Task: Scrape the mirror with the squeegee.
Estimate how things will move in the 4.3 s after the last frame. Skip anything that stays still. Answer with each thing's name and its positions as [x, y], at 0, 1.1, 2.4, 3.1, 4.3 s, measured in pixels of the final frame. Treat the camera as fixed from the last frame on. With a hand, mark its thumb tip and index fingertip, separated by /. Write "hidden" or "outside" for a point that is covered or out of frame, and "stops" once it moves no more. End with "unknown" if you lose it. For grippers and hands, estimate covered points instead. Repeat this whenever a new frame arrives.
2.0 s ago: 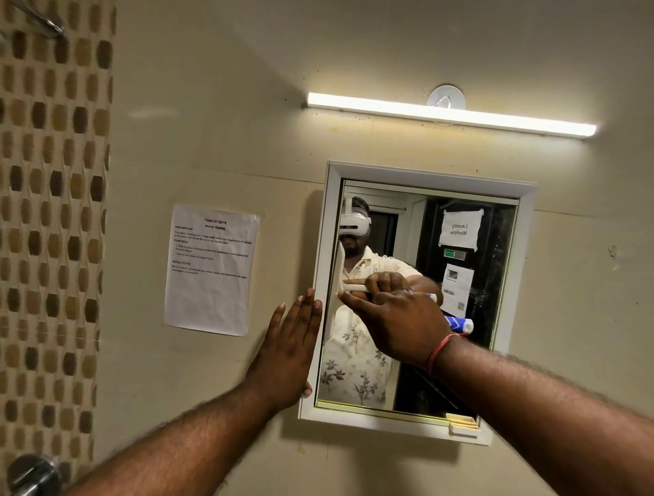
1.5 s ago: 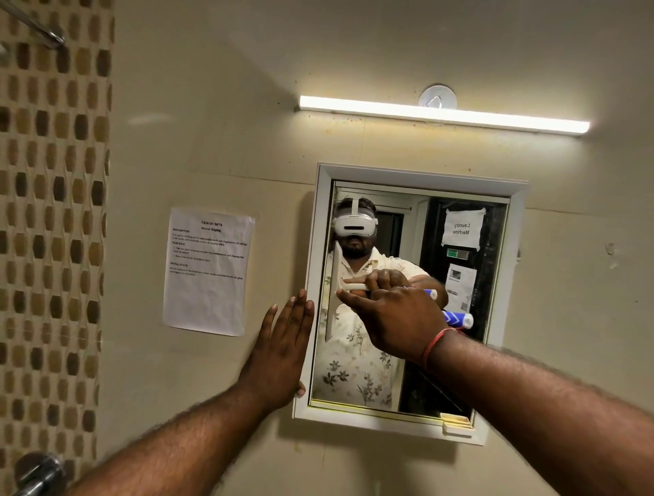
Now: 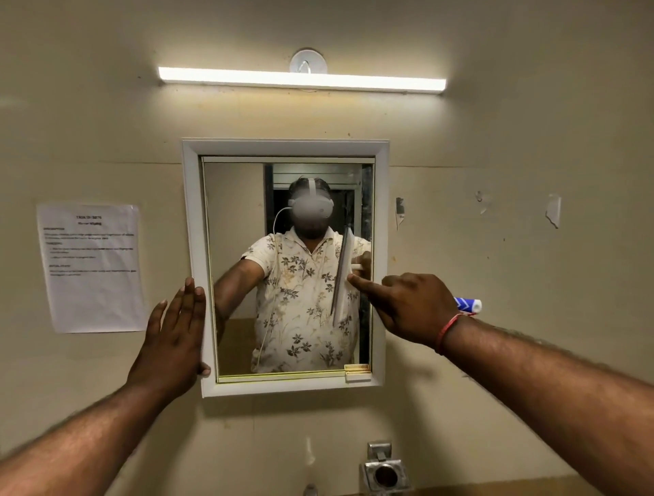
white squeegee with blue patterned handle: [404, 294] [271, 348] [337, 343] [407, 340] [344, 241]
left hand: [207, 383]/[194, 293] [210, 386]/[192, 304] [208, 394]/[194, 310] [206, 397]/[197, 316] [209, 291]/[174, 184]
right hand: [372, 293]/[354, 270] [246, 358]/[220, 333] [315, 352]/[286, 329] [390, 352]/[358, 326] [335, 206]/[336, 181]

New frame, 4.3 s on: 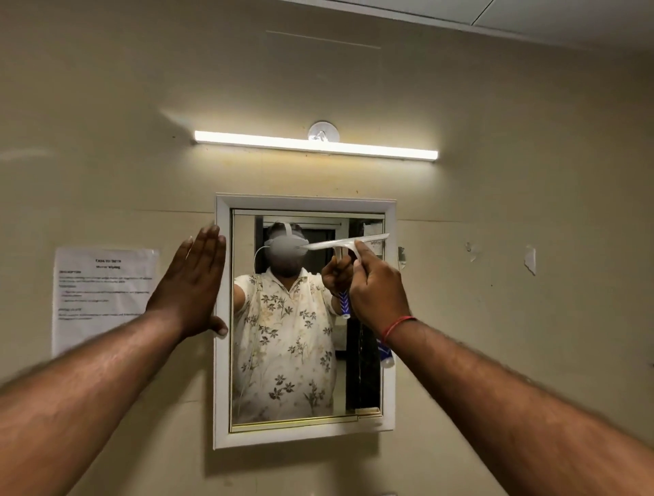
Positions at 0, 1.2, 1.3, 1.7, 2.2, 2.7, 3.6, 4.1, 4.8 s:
white squeegee with blue patterned handle: [367, 289] [349, 272] [349, 272] [349, 269] [352, 268] [356, 300] [350, 403] [344, 445] [347, 483]
left hand: [235, 336]/[211, 236] [233, 330]/[203, 242] [232, 329]/[205, 243] [234, 327]/[205, 244] [235, 328]/[206, 247] [234, 361]/[207, 274] [228, 419]/[210, 331] [221, 448]/[212, 357] [218, 453]/[212, 376]
right hand: [360, 259]/[358, 236] [340, 226]/[345, 216] [340, 227]/[345, 217] [340, 225]/[345, 213] [340, 223]/[342, 216] [341, 257]/[339, 246] [339, 358]/[340, 346] [335, 399]/[339, 385] [334, 429]/[338, 418]

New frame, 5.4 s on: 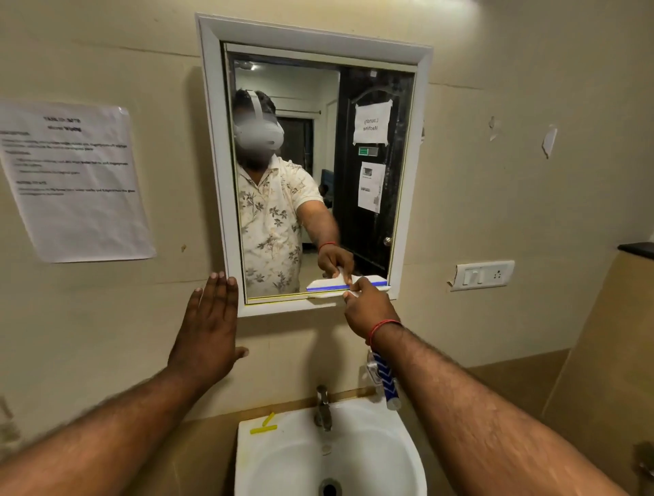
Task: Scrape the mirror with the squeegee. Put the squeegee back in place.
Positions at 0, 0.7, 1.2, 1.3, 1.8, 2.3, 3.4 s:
white squeegee with blue patterned handle: [370, 336] [385, 489] outside outside outside outside outside
left hand: [251, 353]/[227, 280] outside/[285, 472] outside/[293, 453] outside/[292, 456] outside outside outside
right hand: [346, 292]/[347, 288] [359, 435]/[354, 430] [349, 455]/[346, 445] [347, 459]/[346, 448] [283, 473]/[279, 467] outside outside

